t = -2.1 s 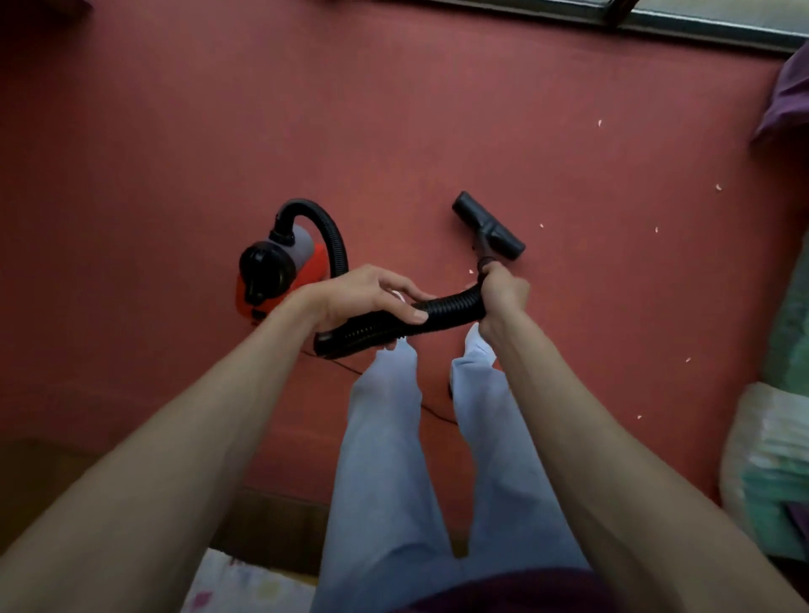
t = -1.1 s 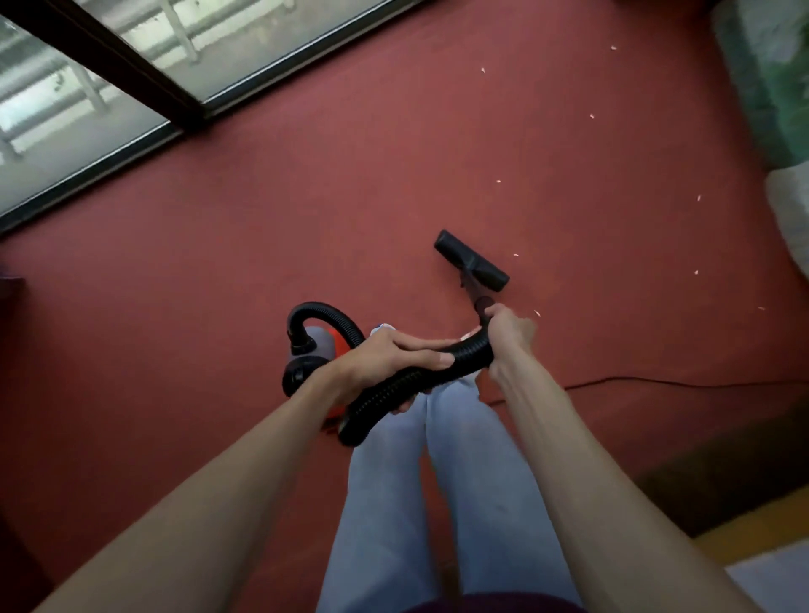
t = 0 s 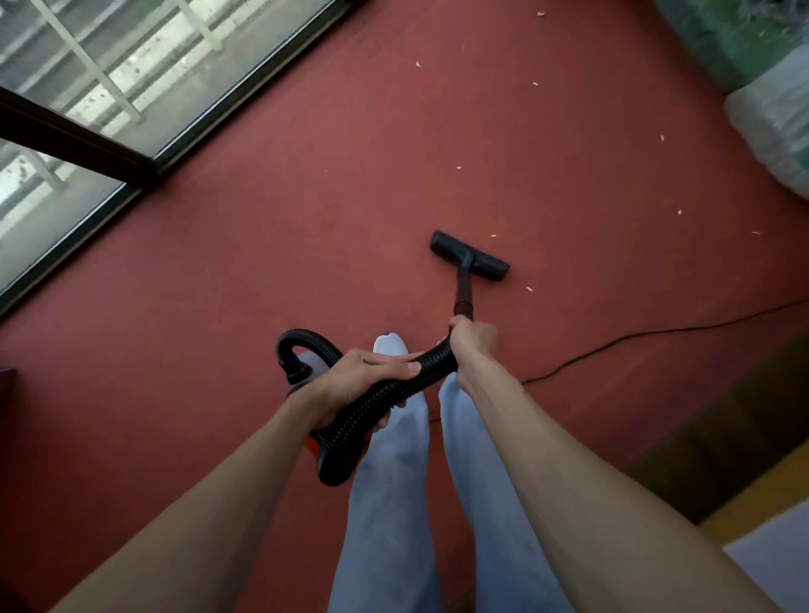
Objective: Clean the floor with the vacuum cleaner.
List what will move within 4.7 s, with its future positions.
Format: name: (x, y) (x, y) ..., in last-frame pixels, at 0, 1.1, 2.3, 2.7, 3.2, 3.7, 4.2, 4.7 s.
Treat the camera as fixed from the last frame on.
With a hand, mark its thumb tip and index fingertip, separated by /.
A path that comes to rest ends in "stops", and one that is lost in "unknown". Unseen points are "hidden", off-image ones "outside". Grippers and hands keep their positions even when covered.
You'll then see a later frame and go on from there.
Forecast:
vacuum cleaner with black hose and wand: (463, 310) (446, 307) (549, 324) (552, 325) (555, 287) (527, 265) (522, 263) (516, 293)
left hand: (423, 365)/(432, 364) (407, 367)/(412, 370) (513, 370)/(513, 364) (522, 383)/(520, 389) (534, 364)/(537, 352) (507, 337)/(515, 314) (497, 334)/(508, 314) (496, 348)/(508, 340)
right hand: (455, 324)/(449, 329) (444, 324)/(440, 328) (536, 328)/(523, 335) (537, 335)/(526, 339) (540, 302)/(538, 304) (522, 279)/(514, 282) (518, 280)/(510, 277) (511, 309)/(506, 307)

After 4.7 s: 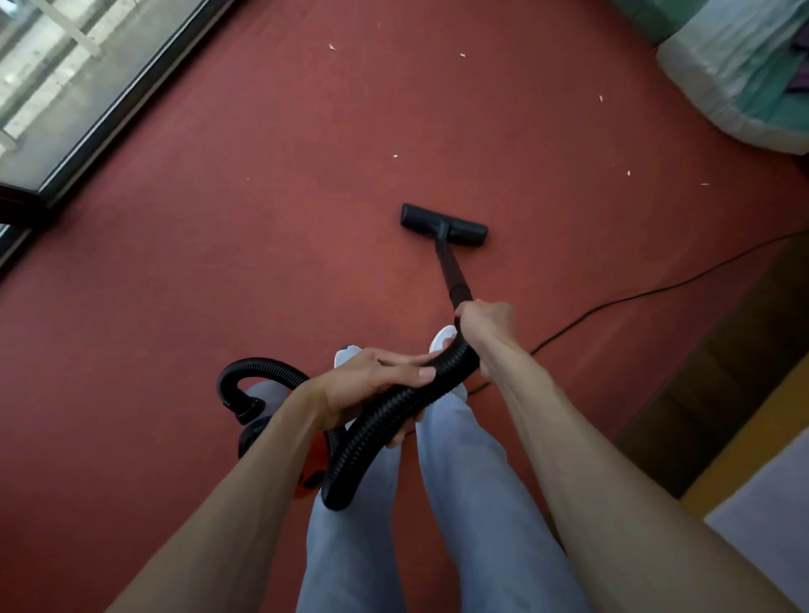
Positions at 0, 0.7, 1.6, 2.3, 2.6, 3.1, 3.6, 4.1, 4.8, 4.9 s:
vacuum cleaner with black hose and wand: (460, 296) (476, 300) (484, 274) (513, 205) (482, 240) (426, 189) (468, 112) (386, 17) outside outside
left hand: (440, 373)/(456, 357) (462, 391)/(479, 367) (493, 372)/(500, 352) (524, 309)/(519, 284) (521, 333)/(517, 304) (450, 262)/(450, 248) (527, 170)/(517, 153) (444, 53)/(438, 47) (448, 14)/(433, 13) (471, 16)/(454, 17)
right hand: (460, 313)/(456, 311) (479, 319)/(475, 325) (487, 292)/(484, 291) (515, 219)/(512, 212) (488, 248)/(488, 249) (431, 203)/(436, 199) (480, 148)/(470, 152) (403, 57)/(400, 67) (401, 28)/(396, 27) (416, 31)/(406, 32)

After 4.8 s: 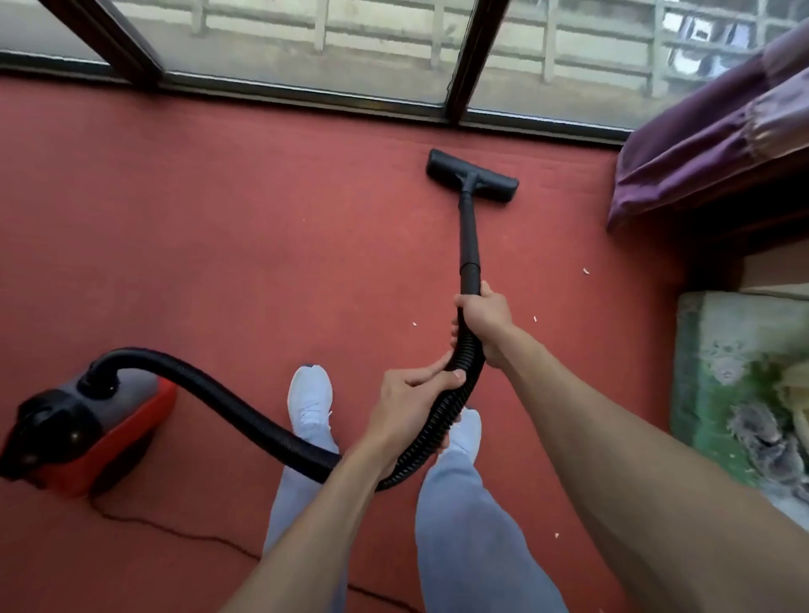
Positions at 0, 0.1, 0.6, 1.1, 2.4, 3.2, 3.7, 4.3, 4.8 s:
vacuum cleaner with black hose and wand: (470, 277) (474, 290) (467, 435) (458, 594) outside (432, 606) (451, 466) (324, 383) (252, 265)
left hand: (461, 373)/(462, 349) (474, 395)/(472, 371) (491, 591)/(486, 552) outside outside outside outside/(458, 570) (370, 514)/(356, 463) (262, 364)/(256, 339)
right hand: (459, 305)/(461, 297) (465, 320)/(465, 306) (468, 467)/(461, 437) (459, 598)/(455, 571) outside (438, 585)/(436, 561) (443, 465)/(449, 458) (344, 381)/(353, 367) (280, 280)/(285, 266)

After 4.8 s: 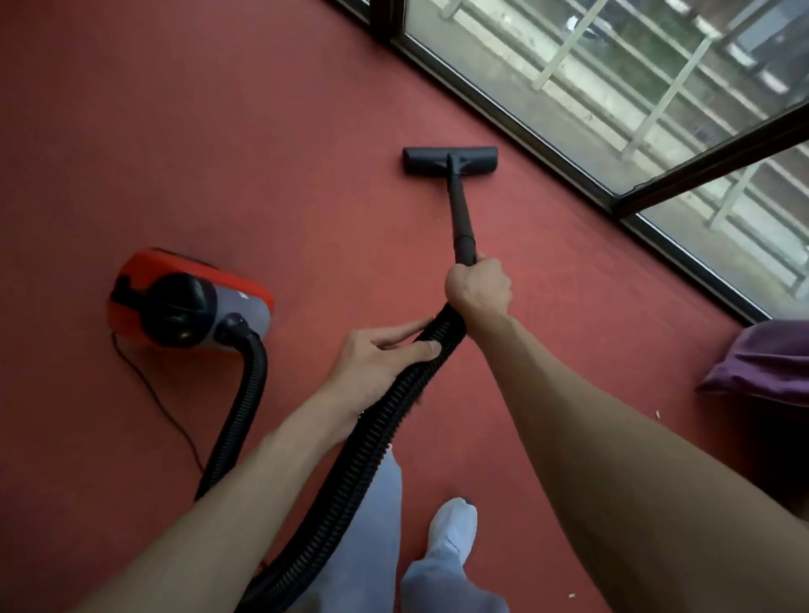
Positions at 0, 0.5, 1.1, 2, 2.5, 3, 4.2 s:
vacuum cleaner with black hose and wand: (464, 249) (559, 338) (686, 511) (708, 543) outside outside outside
left hand: (443, 349)/(442, 320) (518, 417)/(530, 395) (656, 605)/(662, 572) outside/(675, 604) outside outside outside
right hand: (464, 274)/(464, 262) (542, 368)/(541, 355) (641, 515)/(633, 498) (649, 520)/(639, 518) (600, 587)/(583, 581) outside/(657, 606) outside

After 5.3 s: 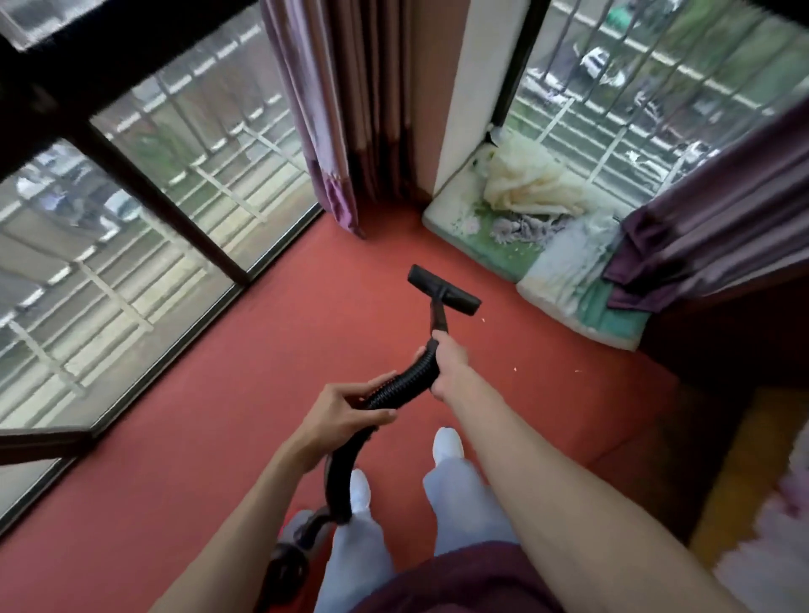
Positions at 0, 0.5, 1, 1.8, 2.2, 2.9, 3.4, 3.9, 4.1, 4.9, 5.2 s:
vacuum cleaner with black hose and wand: (439, 327) (520, 404) (603, 463) (612, 403) (544, 393) (542, 377) (532, 376) (520, 370) (518, 361) (503, 347) (516, 381)
left hand: (399, 415)/(401, 375) (442, 489)/(462, 445) (516, 513)/(540, 483) (587, 462)/(589, 434) (542, 419)/(545, 407) (536, 402)/(537, 396) (526, 400)/(526, 400) (517, 402)/(512, 404) (514, 387)/(505, 400) (497, 372)/(494, 384) (513, 400)/(506, 409)
right hand: (426, 335)/(426, 345) (499, 405)/(499, 412) (573, 454)/(569, 465) (587, 411)/(581, 413) (536, 398)/(531, 406) (533, 391)/(527, 396) (524, 388)/(520, 393) (513, 384)/(509, 389) (512, 374)/(507, 379) (501, 353)/(497, 360) (511, 393)/(504, 398)

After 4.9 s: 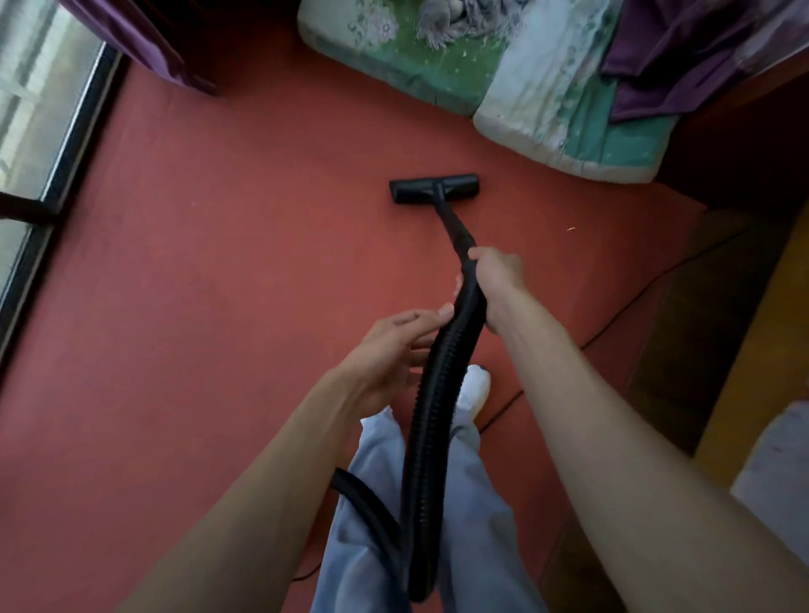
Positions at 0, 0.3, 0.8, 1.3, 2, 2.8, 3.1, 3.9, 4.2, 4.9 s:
vacuum cleaner with black hose and wand: (464, 246) (498, 309) (562, 278) (622, 296) (670, 276) (709, 309) (671, 372) (602, 478) (557, 437) (509, 358)
left hand: (458, 312)/(457, 331) (499, 368)/(489, 381) (539, 343)/(528, 334) (586, 355)/(578, 351) (634, 327)/(620, 319) (677, 367)/(663, 347) (628, 421)/(624, 418) (541, 539)/(540, 532) (523, 530)/(510, 517) (489, 475)/(480, 467)
right hand: (462, 256)/(459, 266) (491, 321)/(480, 333) (548, 288)/(537, 291) (592, 303)/(584, 304) (640, 288)/(625, 288) (680, 313)/(654, 314) (629, 376)/(623, 373) (564, 463)/(563, 478) (531, 430)/(519, 430) (493, 361)/(492, 363)

